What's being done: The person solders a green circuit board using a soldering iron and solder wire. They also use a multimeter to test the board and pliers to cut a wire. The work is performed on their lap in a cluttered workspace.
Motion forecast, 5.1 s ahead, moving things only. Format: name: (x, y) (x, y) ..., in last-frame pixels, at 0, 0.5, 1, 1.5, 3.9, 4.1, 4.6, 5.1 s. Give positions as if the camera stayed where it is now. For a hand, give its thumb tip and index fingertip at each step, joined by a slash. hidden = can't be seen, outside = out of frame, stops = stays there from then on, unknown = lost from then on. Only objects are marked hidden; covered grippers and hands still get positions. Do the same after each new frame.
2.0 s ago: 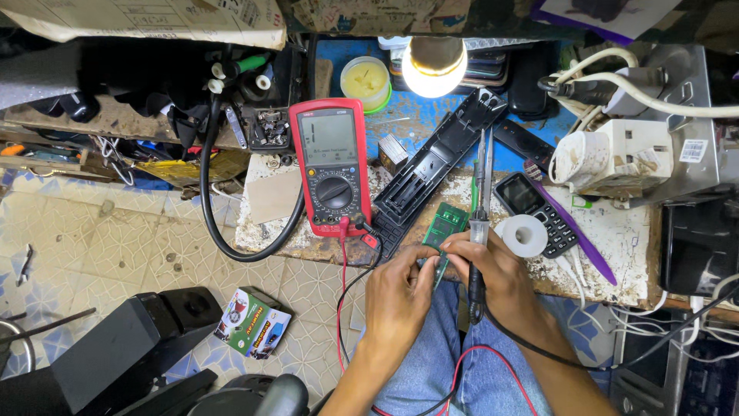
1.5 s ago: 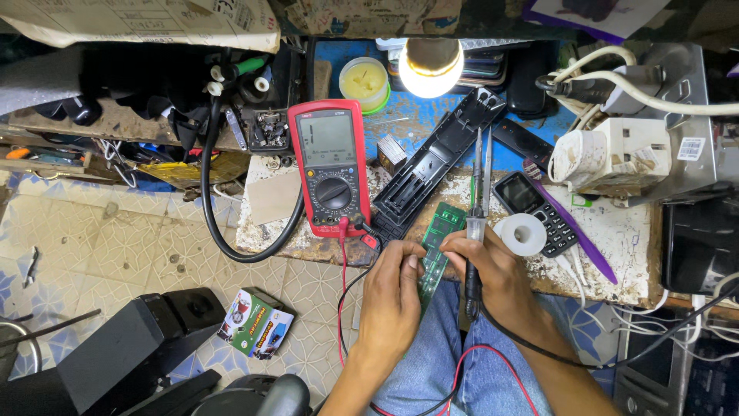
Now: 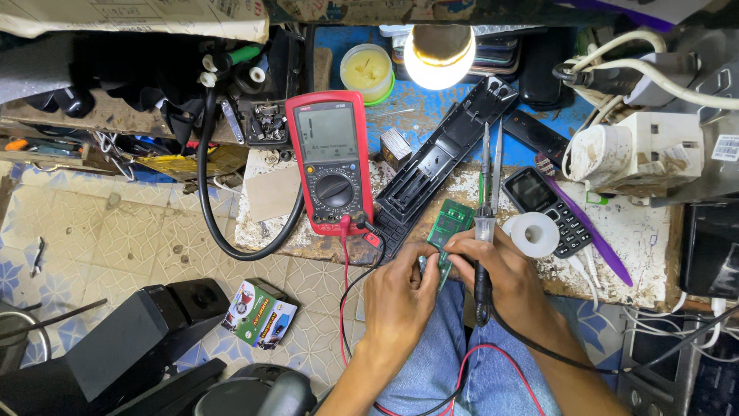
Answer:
soldering iron: (484, 226) (478, 223) (478, 222) (478, 221) (582, 297) (490, 248) (460, 228) (462, 229)
right hand: (452, 263)/(455, 252) (449, 260)/(453, 251) (451, 256)/(452, 249) (449, 255)/(452, 250) (557, 327)/(530, 333) (474, 286)/(471, 269) (443, 263)/(444, 250) (450, 266)/(449, 254)

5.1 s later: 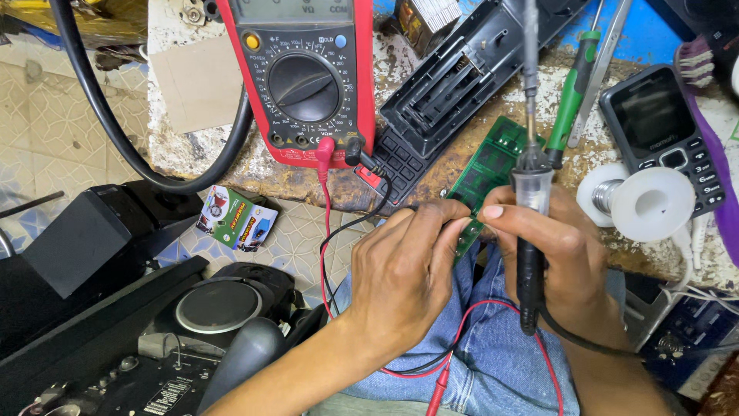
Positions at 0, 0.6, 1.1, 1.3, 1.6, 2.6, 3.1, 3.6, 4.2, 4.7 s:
soldering iron: (532, 178) (579, 182) (560, 190) (577, 201) (614, 252) (625, 335) (598, 333) (610, 335) (602, 343) (569, 336)
left hand: (464, 229)/(464, 223) (464, 230)/(461, 229) (468, 238)/(453, 241) (470, 239)/(454, 242) (464, 240)/(449, 242) (459, 242)/(444, 242) (459, 244)/(446, 244) stops
right hand: (498, 233)/(502, 218) (516, 234)/(537, 222) (514, 232)/(523, 222) (515, 259)/(539, 237) (609, 306)/(586, 284) (667, 394)/(632, 358) (624, 354)/(621, 368) (647, 324)/(682, 317) (652, 335)/(681, 338) (581, 390)/(590, 365)

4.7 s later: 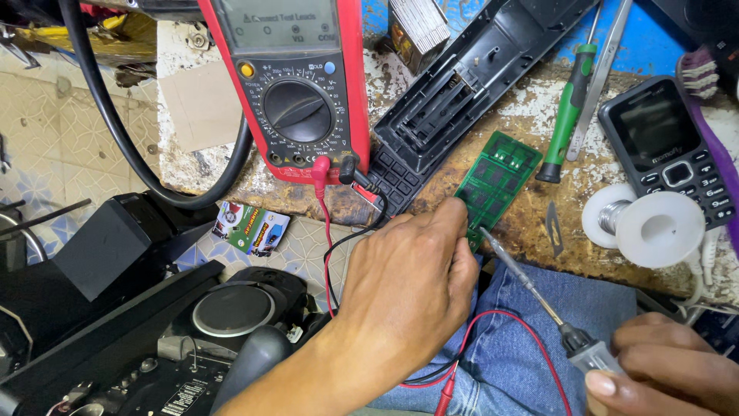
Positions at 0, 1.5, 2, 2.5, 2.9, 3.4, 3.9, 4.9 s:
soldering iron: (581, 346) (586, 334) (603, 335) (602, 335) (605, 337) (592, 333) (587, 331) (585, 331)
right hand: (593, 403)/(602, 377) (596, 387)/(622, 359) (621, 374)/(644, 361) (621, 381)/(646, 362) (663, 336)/(693, 349) (609, 401)/(634, 354) (603, 385)/(624, 350) (599, 390)/(621, 350)

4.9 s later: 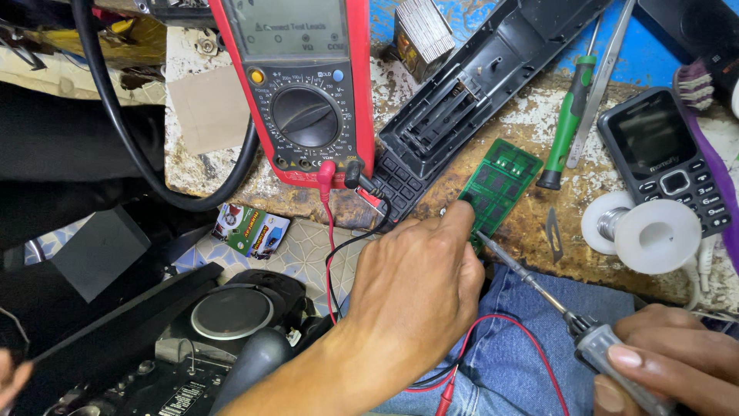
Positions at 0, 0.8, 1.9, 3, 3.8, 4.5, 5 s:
right hand: (601, 393)/(624, 353) (618, 400)/(636, 359) (651, 372)/(658, 374) (606, 403)/(621, 367) (608, 400)/(625, 370) (613, 385)/(632, 370) (609, 376)/(626, 370)

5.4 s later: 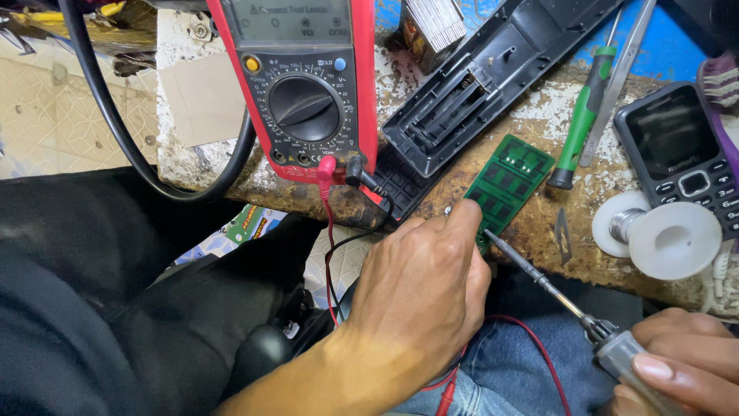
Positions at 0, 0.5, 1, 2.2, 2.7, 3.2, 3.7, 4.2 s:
soldering iron: (607, 340) (617, 343) (606, 343) (602, 343) (607, 342) (601, 341) (596, 345) (616, 356)
right hand: (639, 369)/(664, 363) (698, 345)/(729, 343) (626, 369)/(642, 373) (609, 381)/(638, 376) (615, 383)/(635, 378) (612, 381)/(636, 375) (608, 397)/(628, 375) (678, 341)/(688, 353)

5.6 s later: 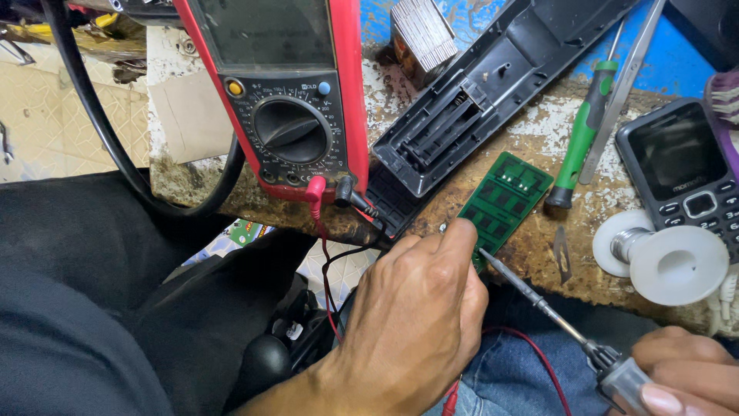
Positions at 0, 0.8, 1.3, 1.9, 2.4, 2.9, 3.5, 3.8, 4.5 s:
soldering iron: (610, 364) (619, 358) (667, 377) (606, 321) (561, 300) (587, 311) (586, 315) (588, 316) (591, 308)
right hand: (622, 395)/(639, 406) (629, 386)/(652, 392) (723, 375)/(724, 359) (594, 377)/(587, 353) (549, 352)/(544, 310) (556, 357)/(543, 311) (556, 355)/(541, 308) (554, 355)/(546, 309) (554, 361)/(565, 346)

